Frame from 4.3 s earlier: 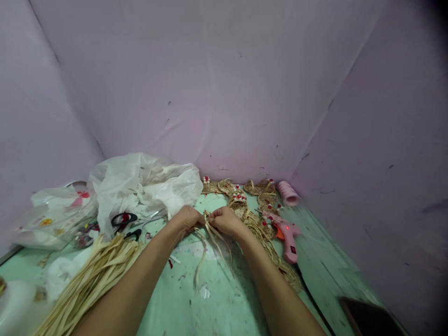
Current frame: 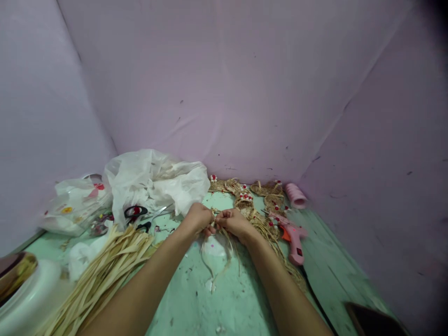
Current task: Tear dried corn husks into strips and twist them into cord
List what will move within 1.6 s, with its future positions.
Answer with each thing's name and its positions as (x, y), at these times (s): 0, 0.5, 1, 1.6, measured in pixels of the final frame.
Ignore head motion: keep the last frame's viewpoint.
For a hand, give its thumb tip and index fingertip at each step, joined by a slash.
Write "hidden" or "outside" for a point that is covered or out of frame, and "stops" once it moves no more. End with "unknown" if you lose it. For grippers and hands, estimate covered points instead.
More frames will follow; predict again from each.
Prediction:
left hand: (214, 221)/(217, 220) (212, 226)/(211, 228) (210, 226)/(208, 227) (211, 227)/(206, 227)
right hand: (217, 222)/(217, 226) (218, 226)/(215, 227) (211, 231)/(212, 234) (212, 224)/(211, 224)

